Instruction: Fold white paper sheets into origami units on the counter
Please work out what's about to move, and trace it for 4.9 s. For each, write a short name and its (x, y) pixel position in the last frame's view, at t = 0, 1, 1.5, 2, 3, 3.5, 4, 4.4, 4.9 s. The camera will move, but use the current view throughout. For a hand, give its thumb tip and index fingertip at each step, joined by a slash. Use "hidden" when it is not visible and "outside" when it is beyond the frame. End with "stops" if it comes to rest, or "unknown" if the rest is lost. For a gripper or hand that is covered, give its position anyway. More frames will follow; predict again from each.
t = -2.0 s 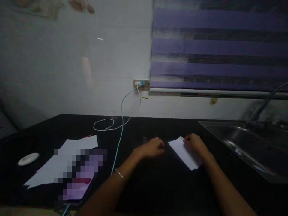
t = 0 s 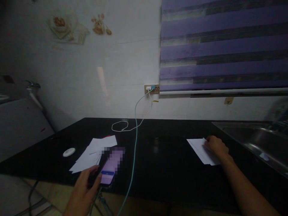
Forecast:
white paper sheet: (203, 151) (203, 148) (185, 139) (174, 140) (174, 137) stops
left hand: (102, 174)/(101, 167) (180, 141)/(179, 143) (174, 136)/(175, 141) (163, 127)/(172, 135) (174, 136)/(176, 135) (176, 139)/(176, 140) (176, 138)/(176, 139) (177, 138)/(176, 140) (176, 137)/(175, 138)
right hand: (207, 144)/(206, 142) (206, 137)/(205, 137) (191, 130)/(190, 130) (178, 137)/(177, 134) (180, 132)/(177, 135) (178, 134)/(177, 134) (180, 133)/(179, 138) stops

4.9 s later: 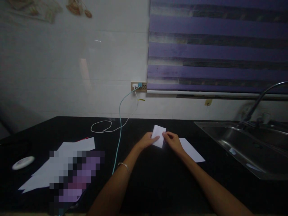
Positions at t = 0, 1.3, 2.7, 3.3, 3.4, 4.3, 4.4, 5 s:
white paper sheet: (158, 136) (161, 135) (160, 139) (160, 141) stops
left hand: (161, 138)/(160, 138) (160, 136)/(155, 148) (160, 136)/(157, 145) (158, 135)/(156, 143) (157, 132)/(156, 143) (153, 128)/(154, 141) (155, 130)/(155, 142) (155, 131)/(154, 142)
right hand: (164, 133)/(163, 139) (164, 135)/(165, 139) (163, 138)/(166, 142) stops

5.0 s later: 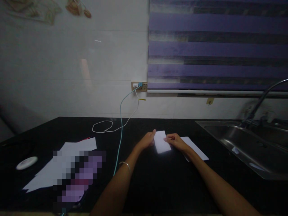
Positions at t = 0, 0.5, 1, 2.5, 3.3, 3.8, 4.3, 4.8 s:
white paper sheet: (162, 142) (160, 138) (161, 135) (161, 140) (162, 143) (162, 142) stops
left hand: (156, 130)/(155, 142) (159, 133)/(157, 142) (160, 136)/(159, 143) (160, 136)/(161, 145) (161, 138)/(160, 146) (160, 137)/(159, 145) stops
right hand: (165, 139)/(169, 143) (165, 137)/(166, 141) (165, 136)/(166, 139) (166, 134)/(163, 132) (163, 138)/(162, 139) stops

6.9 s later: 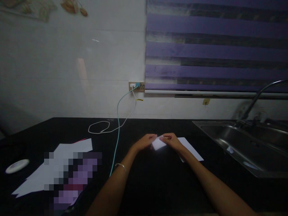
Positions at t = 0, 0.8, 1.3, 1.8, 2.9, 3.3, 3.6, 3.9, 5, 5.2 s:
white paper sheet: (158, 143) (158, 144) (159, 147) (158, 140) (156, 134) (155, 134) (155, 136) (156, 138) (160, 138) (159, 137)
left hand: (158, 137)/(156, 143) (158, 138)/(157, 144) (160, 141)/(157, 147) (158, 136)/(157, 142) (155, 132)/(153, 133) (154, 131)/(152, 129) (156, 133)/(156, 135) stops
right hand: (161, 138)/(160, 140) (160, 140)/(159, 141) (160, 139)/(160, 143) (161, 137)/(160, 139) (161, 139)/(160, 129) (159, 140)/(157, 134) (158, 143)/(156, 137) (159, 142)/(156, 138) (162, 135)/(161, 138) (162, 136)/(162, 137)

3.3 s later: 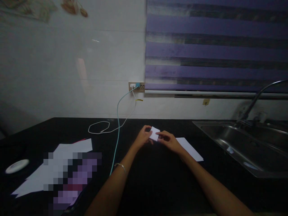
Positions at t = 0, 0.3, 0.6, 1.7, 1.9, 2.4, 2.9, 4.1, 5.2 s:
white paper sheet: (154, 134) (155, 136) (156, 138) (159, 138) (159, 137) (159, 137) (160, 139) (158, 139) (160, 142)
left hand: (154, 131)/(152, 129) (156, 133)/(155, 135) (156, 135)/(156, 136) (157, 136)/(157, 137) (157, 135)/(156, 137) (157, 136)/(154, 136) (159, 137)/(155, 137) stops
right hand: (159, 140)/(157, 134) (158, 143)/(156, 138) (159, 142)/(156, 138) (162, 135)/(161, 138) (161, 136)/(161, 137) (162, 136)/(162, 136) (162, 135)/(162, 137) (161, 135)/(162, 134) (160, 136)/(160, 138)

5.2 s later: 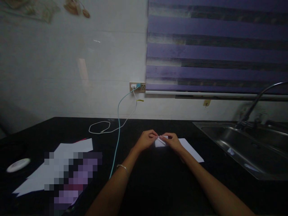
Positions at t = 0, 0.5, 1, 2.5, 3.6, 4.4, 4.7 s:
white paper sheet: (160, 142) (160, 142) (160, 141) (161, 135) (161, 138) stops
right hand: (160, 136)/(160, 138) (160, 138)/(160, 138) (159, 140)/(159, 139) (161, 137)/(160, 137) (163, 134)/(162, 129) (164, 134)/(162, 132) (162, 136)/(160, 133)

